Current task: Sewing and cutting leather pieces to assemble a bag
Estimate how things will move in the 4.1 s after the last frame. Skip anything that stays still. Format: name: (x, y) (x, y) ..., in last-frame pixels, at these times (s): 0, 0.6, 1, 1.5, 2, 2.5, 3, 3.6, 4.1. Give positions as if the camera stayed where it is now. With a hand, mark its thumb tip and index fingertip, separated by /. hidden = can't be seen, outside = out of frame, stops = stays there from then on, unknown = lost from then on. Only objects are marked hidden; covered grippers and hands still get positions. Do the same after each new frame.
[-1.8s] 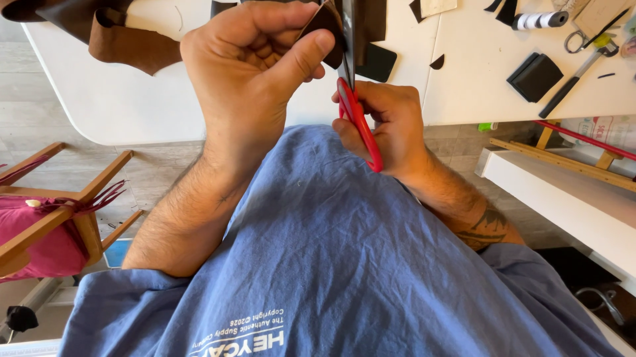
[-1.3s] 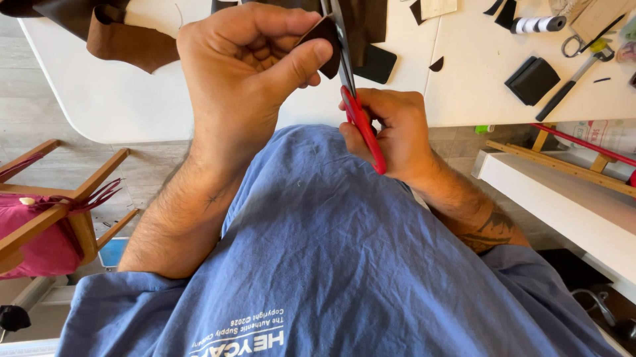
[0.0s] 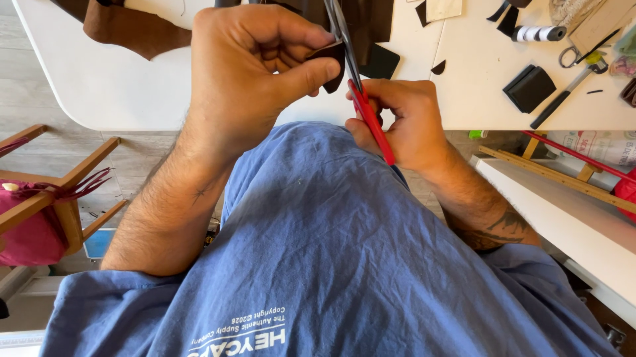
red-handled scissors: (359, 91) (365, 85) (438, 51) (447, 98) (440, 97) (442, 96) (442, 96) (440, 99) (452, 63)
half-round dark leather piece: (331, 63) (321, 73) (318, 64) (281, 44) (247, 55) (244, 57) (264, 73) (341, 68) (389, 63)
left hand: (340, 63)/(329, 45) (331, 73)/(321, 52) (325, 67)/(311, 46) (279, 41)/(270, 39) (232, 54)/(235, 55) (235, 62)/(231, 53) (265, 71)/(256, 51) (338, 75)/(337, 47) (398, 59)/(398, 33)
right hand: (348, 120)/(349, 94) (355, 111)/(357, 92) (409, 75)/(424, 61) (424, 111)/(440, 105) (420, 113)/(438, 107) (412, 108)/(420, 102) (349, 94)/(355, 82) (414, 114)/(432, 115) (408, 115)/(417, 70)

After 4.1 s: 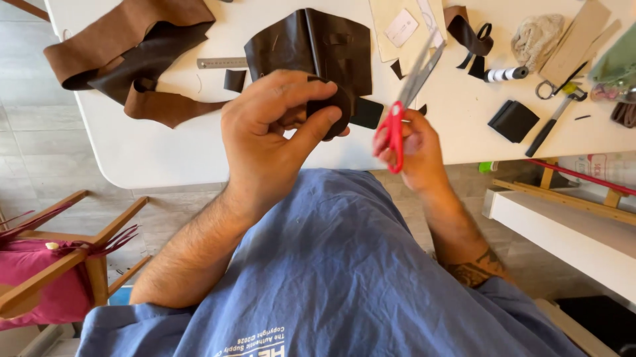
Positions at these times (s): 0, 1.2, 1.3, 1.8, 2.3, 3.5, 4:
red-handled scissors: (400, 105) (337, 142) (338, 143) (343, 141) (340, 141) (436, 137) (433, 137)
half-round dark leather piece: (331, 109) (325, 115) (325, 117) (324, 114) (320, 118) (261, 139) (255, 137)
large brown leather offcut: (136, 60) (136, 60) (136, 60) (136, 60) (136, 60) (136, 60) (94, 39)
left hand: (339, 106)/(331, 89) (335, 114)/(329, 93) (336, 114)/(330, 93) (334, 114)/(328, 93) (329, 116)/(326, 98) (262, 134)/(252, 125) (180, 107)/(141, 52)
right hand: (385, 151)/(389, 114) (332, 175)/(342, 167) (332, 174)/(343, 165) (337, 168)/(339, 155) (339, 170)/(338, 154) (428, 147)/(444, 144) (423, 153)/(432, 152)

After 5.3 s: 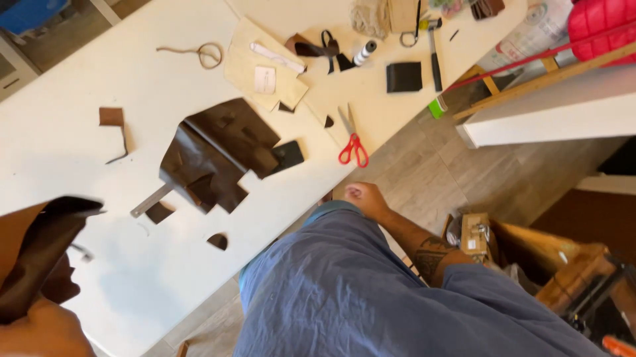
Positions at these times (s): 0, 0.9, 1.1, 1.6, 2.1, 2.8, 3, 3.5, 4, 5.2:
large brown leather offcut: (38, 258) (397, 95) (422, 29) outside outside stops
bunch of leather scraps: (202, 186) hidden hidden hidden hidden (203, 194) (235, 219) (293, 190) (249, 172) (234, 183)
left hand: (30, 290)/(20, 292) (390, 114)/(373, 64) (372, 101)/(361, 80) (389, 126)/(377, 118) (371, 171)/(360, 164) (245, 266)/(225, 264) (223, 244)/(198, 244) (172, 205)/(135, 214) (240, 185)/(244, 169) (229, 177)/(226, 171)
right hand: (345, 196)/(344, 188) (378, 130)/(388, 79) (414, 44)/(421, 28) outside (341, 90)/(332, 82) (207, 192)/(181, 191) (236, 216)/(229, 215) (299, 191)/(297, 188) (248, 174)/(246, 164) (259, 210)/(258, 207)

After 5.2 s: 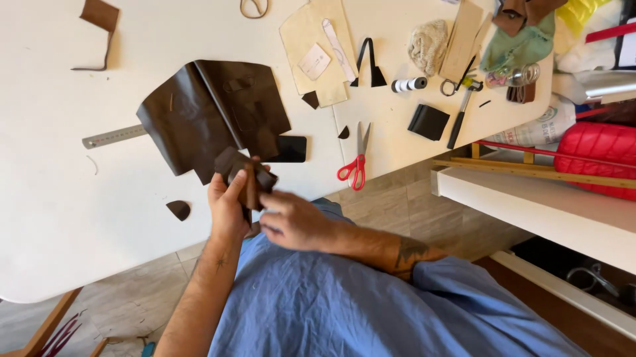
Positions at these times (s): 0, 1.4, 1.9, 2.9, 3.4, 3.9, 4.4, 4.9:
bunch of leather scraps: (245, 178) (270, 184) (265, 198) (238, 215) (235, 214) (234, 215) (219, 206) (148, 251)
small angular leather scrap: (310, 99) (310, 99) (310, 99) (310, 99) (315, 96) (313, 93) (263, 141) hidden
left hand: (242, 171)/(241, 162) (259, 158)/(256, 159) (278, 200)/(268, 176) (251, 221)/(236, 191) (250, 223)/(233, 195) (248, 220)/(230, 193) (235, 208)/(217, 196) (164, 256)/(177, 242)
right hand: (264, 221)/(265, 218) (270, 182)/(261, 172) (277, 199)/(273, 190) (311, 117)/(305, 102) (328, 97)/(328, 87) (321, 93)/(324, 80) (260, 145)/(260, 139) (165, 275)/(146, 256)

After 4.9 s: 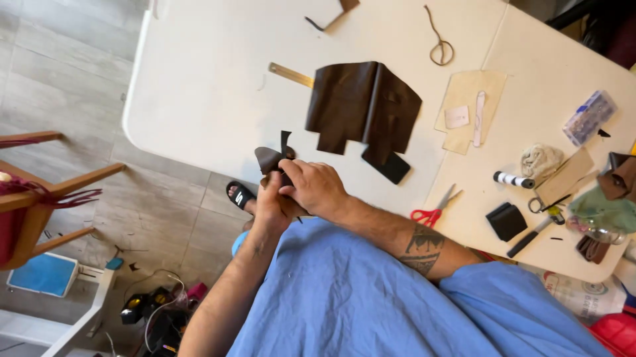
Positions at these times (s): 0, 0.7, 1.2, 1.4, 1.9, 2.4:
bunch of leather scraps: (275, 164) (77, 165) outside outside outside outside
left hand: (275, 177)/(288, 174) (118, 176)/(122, 172) (40, 116)/(42, 113) outside outside outside
right hand: (282, 188)/(281, 164) (41, 224)/(56, 203) outside outside outside (280, 23)/(305, 9)

